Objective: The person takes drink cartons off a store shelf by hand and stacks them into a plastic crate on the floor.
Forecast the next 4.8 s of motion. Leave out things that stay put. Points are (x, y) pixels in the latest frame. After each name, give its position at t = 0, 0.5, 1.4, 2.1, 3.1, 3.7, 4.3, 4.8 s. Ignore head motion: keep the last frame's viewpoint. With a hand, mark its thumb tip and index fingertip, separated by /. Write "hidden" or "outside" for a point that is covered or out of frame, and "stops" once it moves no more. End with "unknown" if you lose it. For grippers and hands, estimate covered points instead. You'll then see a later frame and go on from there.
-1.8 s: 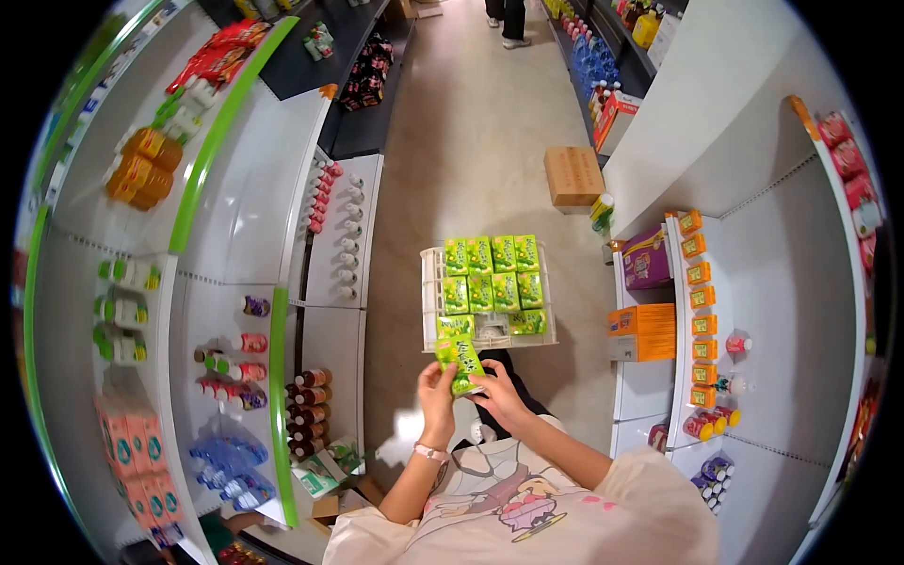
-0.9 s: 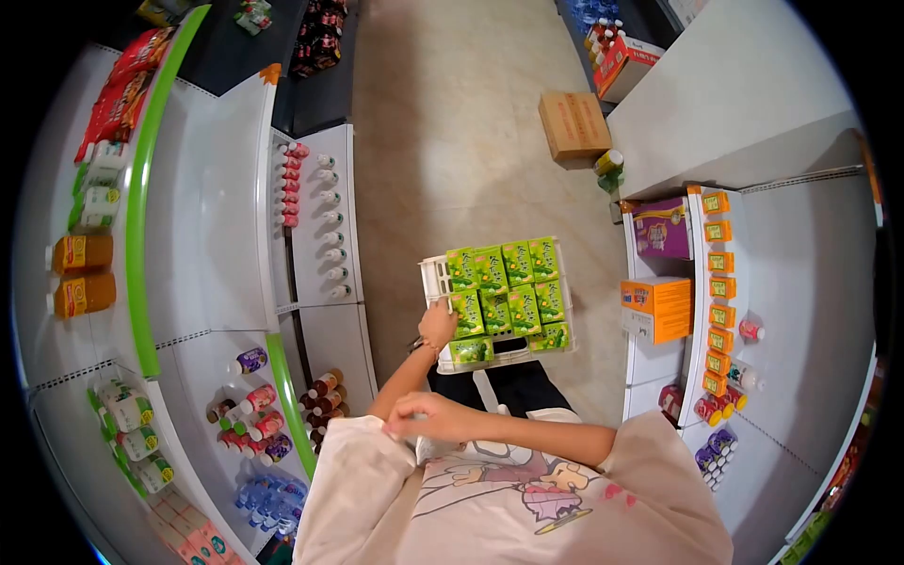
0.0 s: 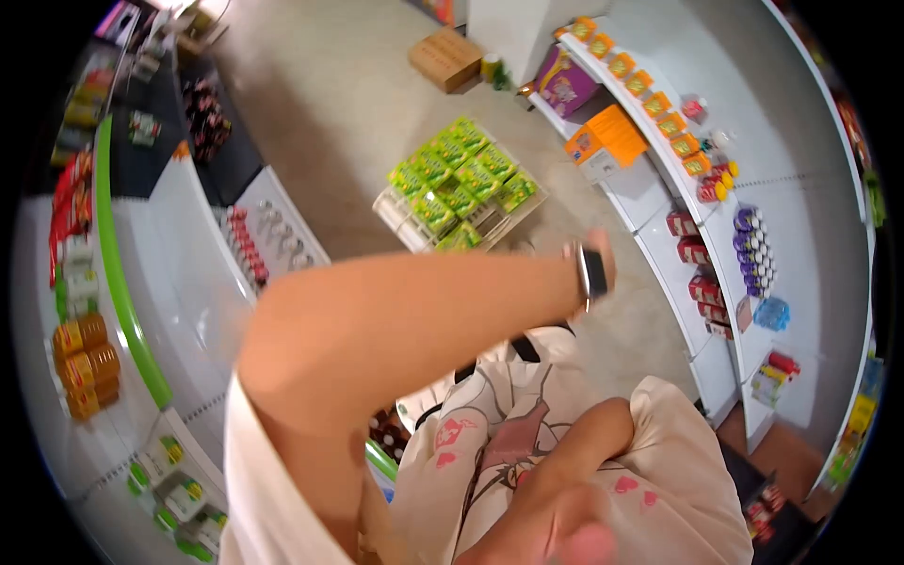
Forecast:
green drink carton: hidden hidden hidden hidden (849, 378) (794, 442) (677, 319) (486, 127)
left hand: (572, 279)/(574, 275) (665, 425)/(666, 414) (813, 360)/(809, 363) unknown
right hand: outside (743, 471)/(736, 446) (837, 423)/(838, 420) unknown

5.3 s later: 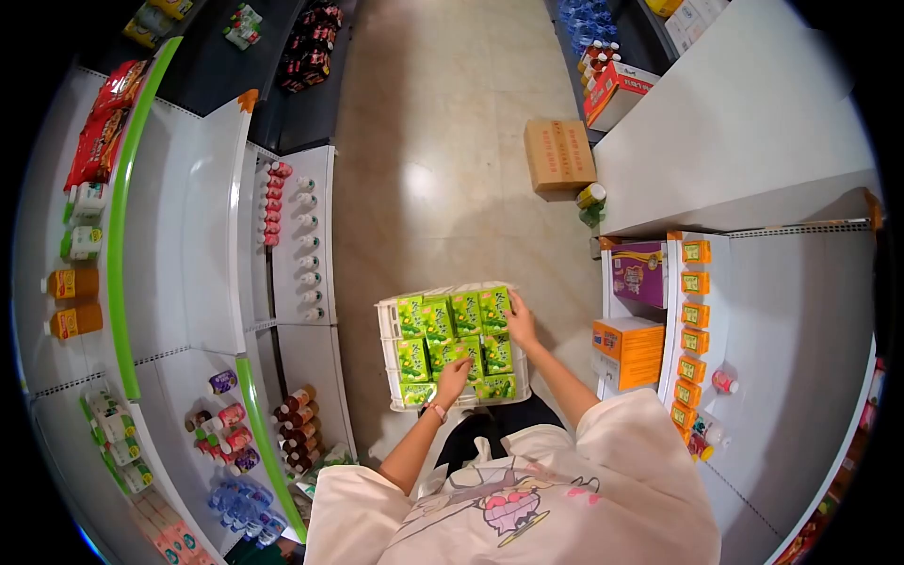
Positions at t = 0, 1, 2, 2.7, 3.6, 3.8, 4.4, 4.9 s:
left hand: (468, 362)/(471, 359) (426, 473)/(425, 469) outside unknown
right hand: (504, 312)/(509, 288) (529, 459)/(533, 449) outside unknown

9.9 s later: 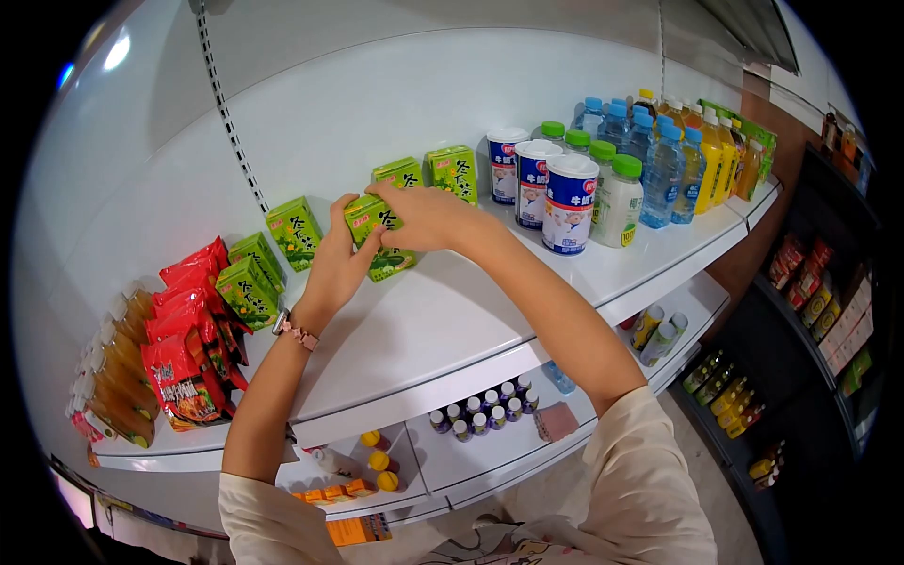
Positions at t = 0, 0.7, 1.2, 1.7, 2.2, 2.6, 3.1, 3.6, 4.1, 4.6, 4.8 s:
green drink carton: (379, 236) (379, 236) (379, 237) (379, 237) (383, 238) (361, 280) outside outside outside outside outside
right hand: (387, 237)/(378, 194) (386, 236)/(377, 194) (386, 236)/(377, 194) (386, 237)/(377, 194) (385, 237)/(375, 194) (370, 284)/(343, 232) outside outside outside outside outside

